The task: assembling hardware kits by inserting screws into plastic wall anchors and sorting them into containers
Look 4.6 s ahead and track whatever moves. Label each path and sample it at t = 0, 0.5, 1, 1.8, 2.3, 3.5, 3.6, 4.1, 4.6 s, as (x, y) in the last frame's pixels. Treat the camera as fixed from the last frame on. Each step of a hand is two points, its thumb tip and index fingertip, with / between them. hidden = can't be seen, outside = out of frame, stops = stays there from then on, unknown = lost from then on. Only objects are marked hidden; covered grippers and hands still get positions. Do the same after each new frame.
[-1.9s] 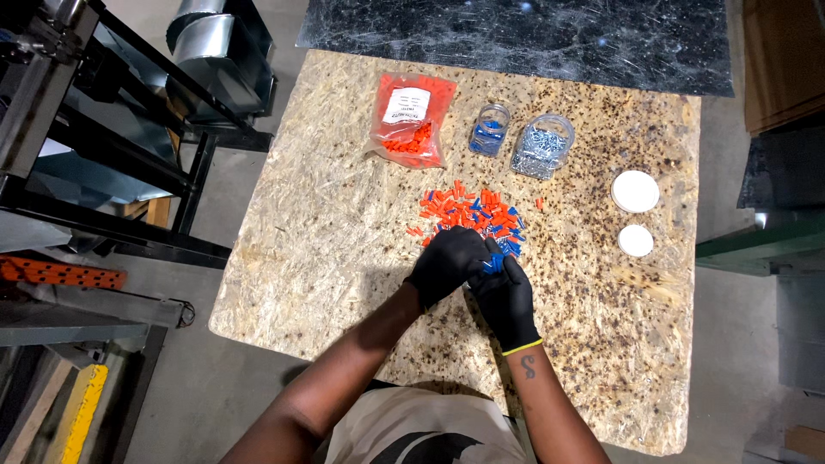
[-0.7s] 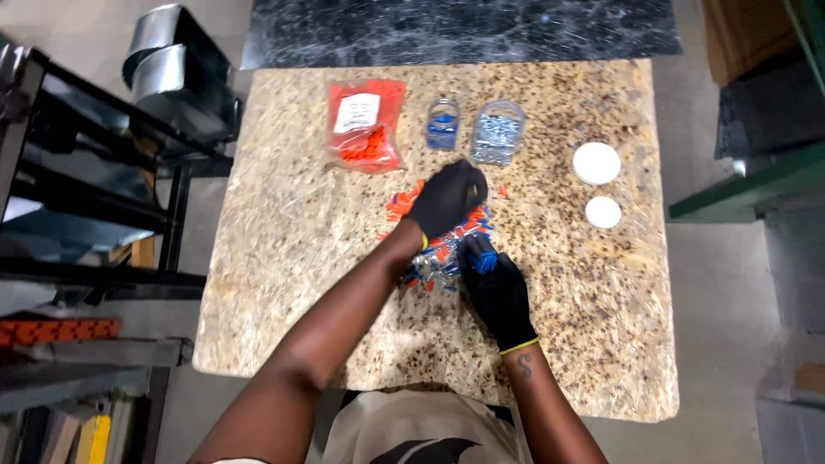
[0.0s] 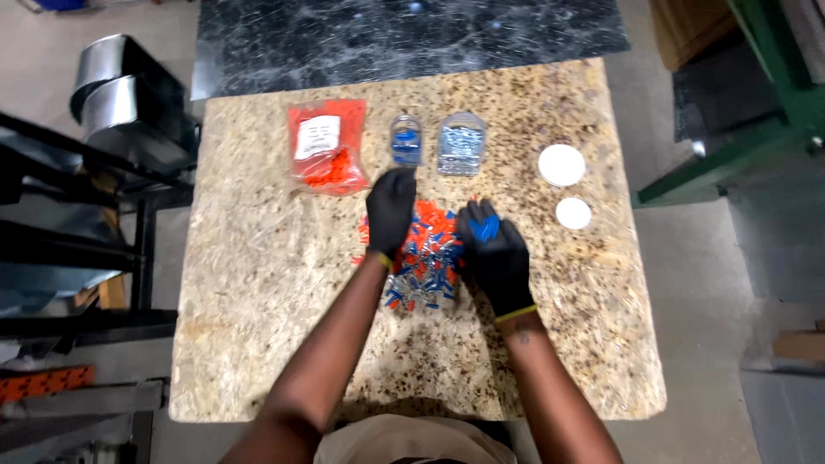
handful of blue wall anchors: (485, 228) (448, 122) (423, 102) hidden hidden hidden hidden hidden hidden
handful of orange wall anchors: hidden hidden hidden hidden hidden (401, 260) (402, 261) (400, 263) (422, 267)
left hand: (410, 176)/(413, 172) (361, 261)/(365, 256) (342, 267)/(350, 261) (348, 270)/(353, 263) (401, 263)/(403, 244) (401, 254)/(399, 242) (399, 254)/(398, 243) (391, 244)/(397, 239) (427, 276)/(423, 260)
right hand: (504, 218)/(484, 198) (466, 101)/(442, 97) (443, 74)/(413, 81) (416, 90)/(392, 93) (437, 255)/(430, 251) (429, 256)/(413, 248) (428, 254)/(410, 244) (438, 251)/(415, 237) (437, 250)/(414, 240)

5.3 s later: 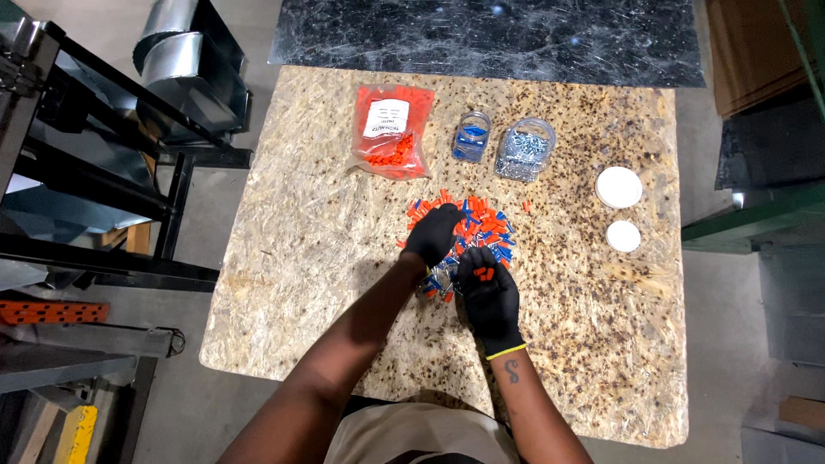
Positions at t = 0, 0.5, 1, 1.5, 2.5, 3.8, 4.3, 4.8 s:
handful of orange wall anchors: (485, 273) (482, 275) (477, 272) (472, 263) (481, 265) (477, 262) (459, 244) (424, 178)
left hand: (455, 236)/(466, 214) (458, 238)/(458, 224) (458, 231)/(454, 219) (469, 236)/(476, 226) (452, 216)/(454, 205) (467, 218)/(471, 211) (407, 191)/(409, 179) (381, 155)/(382, 130)
right hand: (495, 264)/(484, 251) (494, 262)/(482, 249) (491, 262)/(475, 247) (485, 256)/(467, 242) (494, 255)/(478, 241) (488, 249)/(473, 240) (471, 233)/(458, 222) (433, 161)/(417, 158)

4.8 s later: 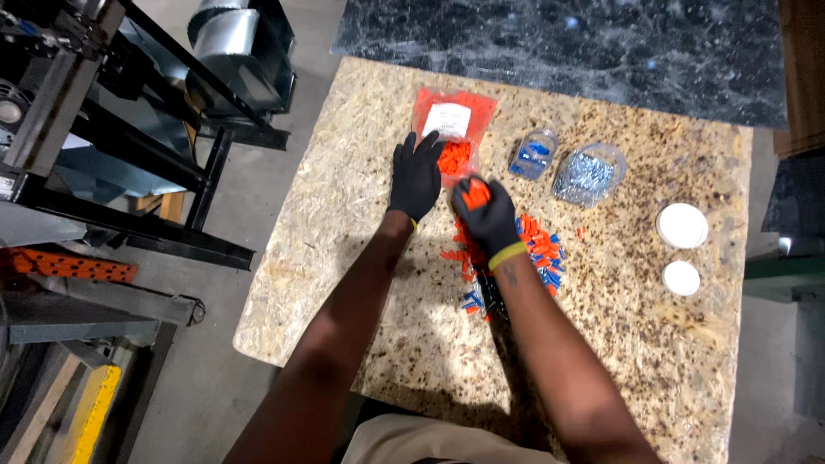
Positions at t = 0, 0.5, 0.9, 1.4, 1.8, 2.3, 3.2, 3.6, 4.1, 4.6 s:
handful of orange wall anchors: hidden hidden hidden hidden hidden hidden (466, 261) (477, 271) (478, 246) (459, 143)
left hand: (438, 167)/(443, 142) (433, 162)/(439, 136) (465, 244)/(463, 226) (467, 258)/(471, 240) (472, 253)/(472, 246) (466, 245)/(471, 235) (463, 255)/(466, 247) (462, 253)/(480, 241) (438, 173)/(445, 166) (444, 147)/(456, 117)
right hand: (489, 179)/(471, 172) (483, 140)/(470, 152) (531, 262)/(516, 251) (497, 303)/(479, 294) (494, 305)/(476, 296) (496, 304)/(479, 293) (490, 267)/(472, 256) (492, 255)/(474, 241) (504, 233)/(479, 219) (501, 120)/(466, 129)

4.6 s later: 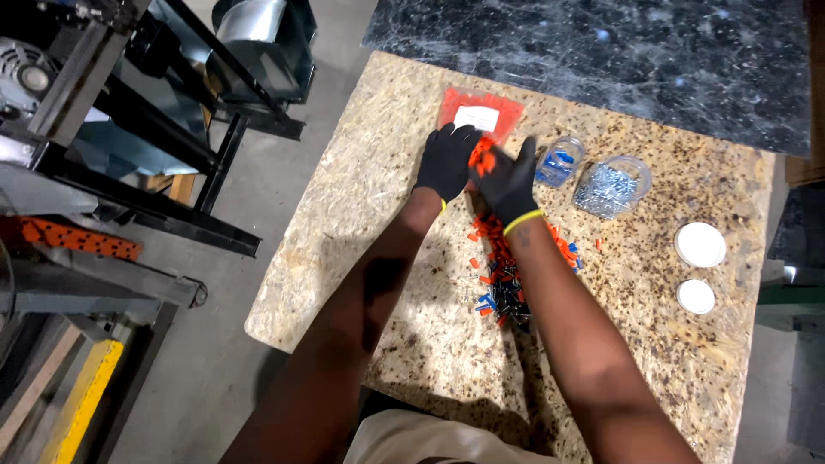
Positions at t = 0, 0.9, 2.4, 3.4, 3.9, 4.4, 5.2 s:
handful of orange wall anchors: hidden hidden (490, 243) (513, 302) (510, 305) stops
left hand: (466, 160)/(481, 131) (485, 255)/(509, 239) (492, 253)/(495, 243) (476, 270)/(488, 252) (476, 265)/(477, 267) (474, 267)/(484, 252) (486, 282)/(489, 268)
right hand: (529, 139)/(491, 145) (561, 300)/(541, 284) (514, 296)/(495, 284) (531, 296)/(512, 278) (532, 295)/(509, 279) (532, 297)/(508, 282) (524, 294)/(501, 281)

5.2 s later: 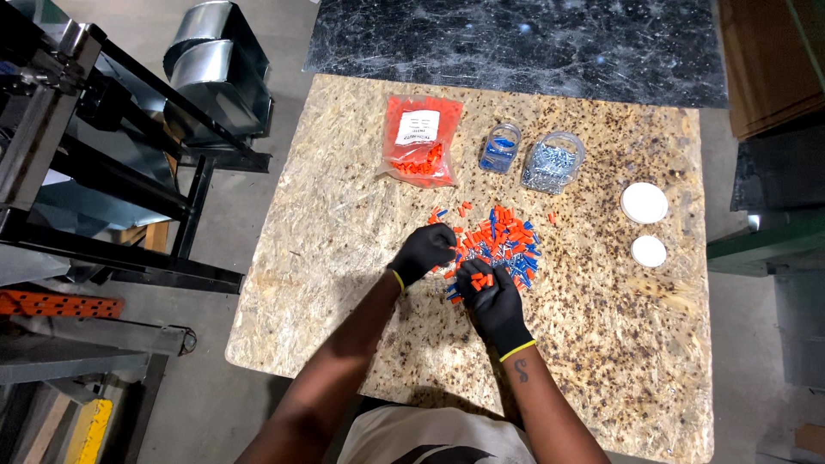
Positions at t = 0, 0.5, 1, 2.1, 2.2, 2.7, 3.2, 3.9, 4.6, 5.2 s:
handful of orange wall anchors: (482, 280) (478, 282) (488, 289) (485, 292) (485, 291) (485, 276) (470, 220) hidden hidden hidden
left hand: (457, 257)/(457, 244) (440, 233)/(446, 222) (454, 261)/(461, 250) (461, 261)/(460, 248) (465, 261)/(461, 248) (446, 221)/(452, 212) (416, 171)/(418, 142) (418, 170)/(421, 142) (501, 243)/(506, 215) (487, 241)/(497, 228)
right hand: (497, 265)/(474, 258) (493, 269)/(473, 258) (504, 276)/(483, 267) (501, 276)/(479, 268) (500, 277)/(478, 268) (499, 267)/(480, 257) (485, 208)/(463, 203) (490, 162)/(470, 159) (533, 291)/(518, 281) (522, 236)/(508, 206)

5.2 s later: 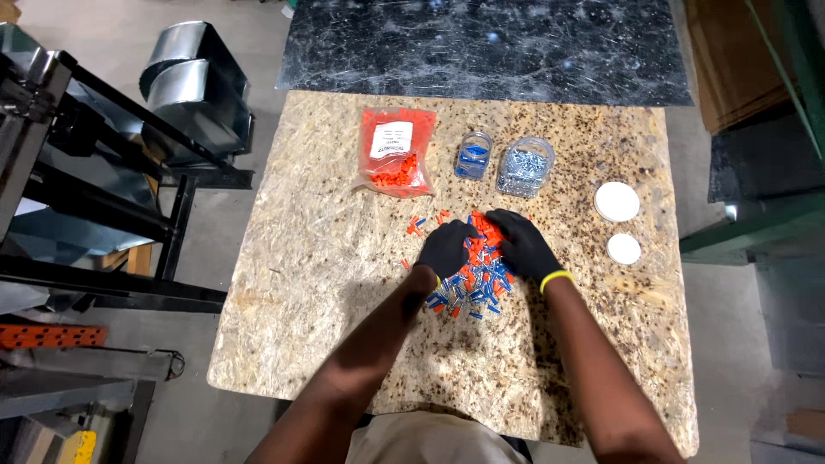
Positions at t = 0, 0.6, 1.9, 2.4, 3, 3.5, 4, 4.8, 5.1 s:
handful of orange wall anchors: hidden hidden (502, 227) (535, 248) (535, 269) (532, 274) (527, 266) (533, 279) (527, 281)
left hand: (466, 249)/(475, 235) (463, 243)/(471, 235) (479, 230)/(491, 211) (485, 223)/(494, 209) (503, 235)/(507, 233) (501, 237)/(498, 231) (510, 228)/(517, 219) (491, 257)/(501, 246) (491, 255)/(494, 244)
right hand: (499, 242)/(484, 213) (481, 237)/(474, 219) (507, 226)/(503, 217) (551, 236)/(537, 225) (554, 256)/(537, 245) (547, 260)/(531, 250) (538, 258)/(524, 246) (539, 270)/(530, 259) (532, 269)/(522, 259)

